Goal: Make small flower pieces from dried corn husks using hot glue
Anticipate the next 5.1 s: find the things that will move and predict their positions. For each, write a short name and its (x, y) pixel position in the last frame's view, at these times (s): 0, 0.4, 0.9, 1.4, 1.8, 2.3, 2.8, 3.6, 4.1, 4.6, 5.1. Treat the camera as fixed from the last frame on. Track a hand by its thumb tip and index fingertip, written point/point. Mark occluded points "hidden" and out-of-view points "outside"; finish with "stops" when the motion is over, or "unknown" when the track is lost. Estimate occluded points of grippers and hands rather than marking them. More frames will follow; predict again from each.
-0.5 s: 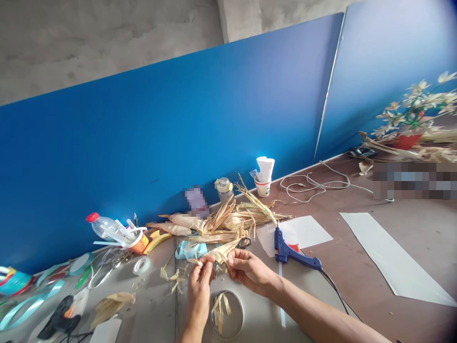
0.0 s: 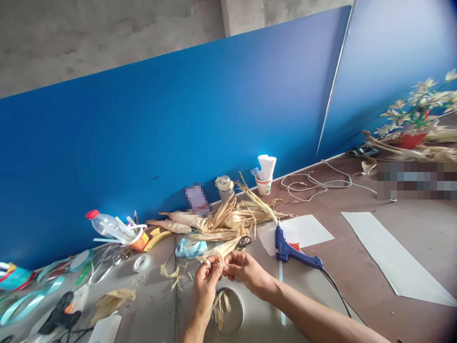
broad dried corn husk: (224, 250) (222, 250) (221, 251) (224, 250) (224, 249) (224, 249) (212, 261) stops
small corn husk flower piece: (214, 262) (212, 264) (214, 265) (212, 262) (212, 261) (211, 261) (200, 258) (215, 259) (210, 255) (215, 254) (209, 257)
left hand: (223, 263)/(223, 261) (221, 262)/(221, 265) (223, 264)/(225, 271) (220, 263)/(220, 261) (219, 263)/(220, 262) (220, 263)/(220, 267) (209, 258)/(208, 258) (220, 263)/(223, 265) (212, 258)/(214, 261) (214, 258)/(217, 259) (213, 258)/(211, 268)
right hand: (223, 269)/(226, 269) (231, 257)/(229, 259) (225, 263)/(225, 263) (224, 267)/(233, 275) (225, 269)/(227, 276) (223, 264)/(229, 271) (238, 238)/(241, 244) (220, 247)/(227, 253) (225, 251)/(225, 254) (221, 253)/(221, 261) (224, 253)/(222, 260)

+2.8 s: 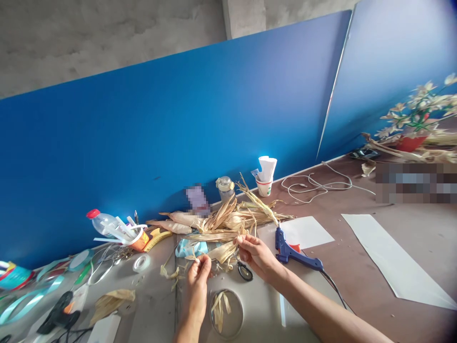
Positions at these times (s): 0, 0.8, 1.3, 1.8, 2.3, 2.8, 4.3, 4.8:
black-handled scissors: (241, 264) (241, 264) (241, 264) (241, 264) (241, 264) (241, 264) (250, 264) (280, 270)
small corn husk flower piece: (200, 258) (216, 260) (211, 256) (215, 255) (210, 257) (201, 259) stops
left hand: (210, 258)/(209, 259) (221, 263)/(224, 266) (212, 259)/(214, 262) (214, 258)/(218, 259) (213, 259)/(212, 269) (210, 258)/(208, 267) (203, 257)/(201, 266) (201, 256)/(199, 264)
right hand: (239, 238)/(241, 245) (221, 247)/(227, 253) (226, 251)/(225, 255) (222, 254)/(221, 261) (224, 254)/(223, 260) (230, 241)/(223, 247) (263, 269)/(253, 263) (301, 281)/(292, 285)

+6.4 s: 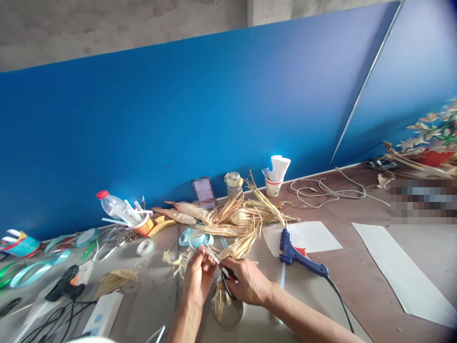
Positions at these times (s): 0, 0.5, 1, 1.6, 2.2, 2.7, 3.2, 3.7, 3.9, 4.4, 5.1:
black-handled scissors: (221, 266) (222, 265) (222, 265) (221, 262) (221, 264) (237, 245) (248, 242) stops
small corn husk flower piece: (206, 250) (206, 250) (207, 250) (210, 252) (210, 252) (210, 250) (218, 251) (221, 250) stops
left hand: (206, 247)/(205, 254) (203, 246)/(204, 250) (204, 247)/(203, 249) (208, 249)/(205, 248) (207, 248)/(205, 249) (210, 247)/(209, 255) (223, 252)/(219, 263) (222, 253)/(223, 255) (219, 252)/(224, 251) (227, 255)/(229, 268) (231, 260)/(234, 266)
right hand: (230, 283)/(226, 280) (228, 278)/(226, 278) (226, 284)/(227, 277) (229, 279)/(224, 271) (228, 278)/(224, 274) (241, 256)/(240, 243) (237, 258)/(228, 253) (228, 256)/(226, 253) (231, 250)/(231, 253) (230, 251)/(231, 258) (227, 250)/(231, 255)

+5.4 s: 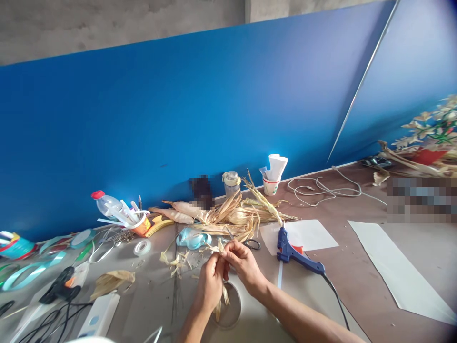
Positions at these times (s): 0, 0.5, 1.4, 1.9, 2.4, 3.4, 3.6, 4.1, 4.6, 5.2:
small corn husk flower piece: (220, 249) (216, 248) (209, 247) (219, 249) (216, 248) (221, 251) (220, 250) (214, 249) (207, 246) (206, 245)
left hand: (225, 254)/(226, 269) (219, 251)/(225, 263) (212, 249)/(218, 261) (219, 251)/(221, 265) (218, 254)/(221, 265) (225, 255)/(223, 260) (223, 253)/(221, 260) (220, 252)/(219, 260) (213, 248)/(211, 255) (210, 247)/(207, 259)
right hand: (223, 252)/(227, 256) (233, 230)/(234, 236) (211, 203)/(208, 202) (224, 256)/(228, 261) (222, 252)/(222, 258) (229, 257)/(233, 260) (227, 256)/(228, 257) (235, 235)/(234, 239) (254, 244)/(246, 244) (238, 268)/(227, 274)

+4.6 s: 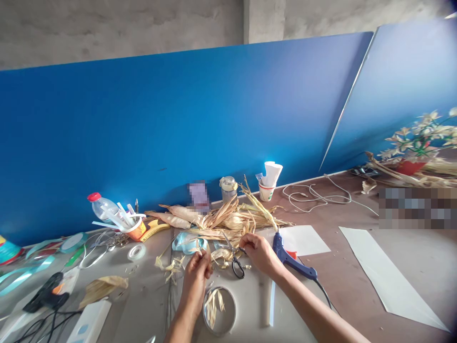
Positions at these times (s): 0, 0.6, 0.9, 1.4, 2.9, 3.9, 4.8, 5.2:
blue hot glue gun: (286, 257) (286, 257) (286, 257) (286, 257) (286, 257) (283, 258) (231, 271) (230, 272)
small corn husk flower piece: (204, 251) (203, 250) (202, 251) (213, 253) (215, 254) (208, 250) stops
left hand: (210, 252)/(208, 259) (206, 251)/(204, 264) (207, 252)/(205, 264) (216, 254)/(214, 264) (217, 257)/(217, 257) (209, 255)/(209, 252) stops
right hand: (249, 249)/(242, 249) (234, 273)/(223, 279) (227, 279)/(215, 283) (217, 257)/(218, 261) (217, 246)/(220, 255) (296, 270)/(289, 252) (234, 281)/(232, 282) (235, 283)/(233, 283)

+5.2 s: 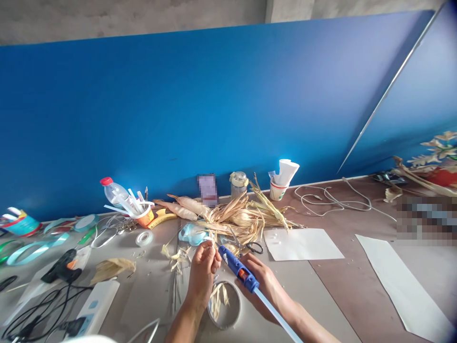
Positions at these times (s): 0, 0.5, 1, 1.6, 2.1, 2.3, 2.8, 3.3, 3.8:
blue hot glue gun: (239, 269) (239, 268) (239, 270) (243, 274) (291, 261) (293, 262) (286, 256) (289, 261) (289, 261)
right hand: (242, 280)/(240, 279) (244, 281)/(244, 281) (241, 280)/(245, 283) (243, 286)/(244, 283) (303, 273)/(293, 256) (305, 271)/(298, 259) (285, 261)/(281, 250) (224, 247)/(219, 248) (219, 245)/(223, 249)

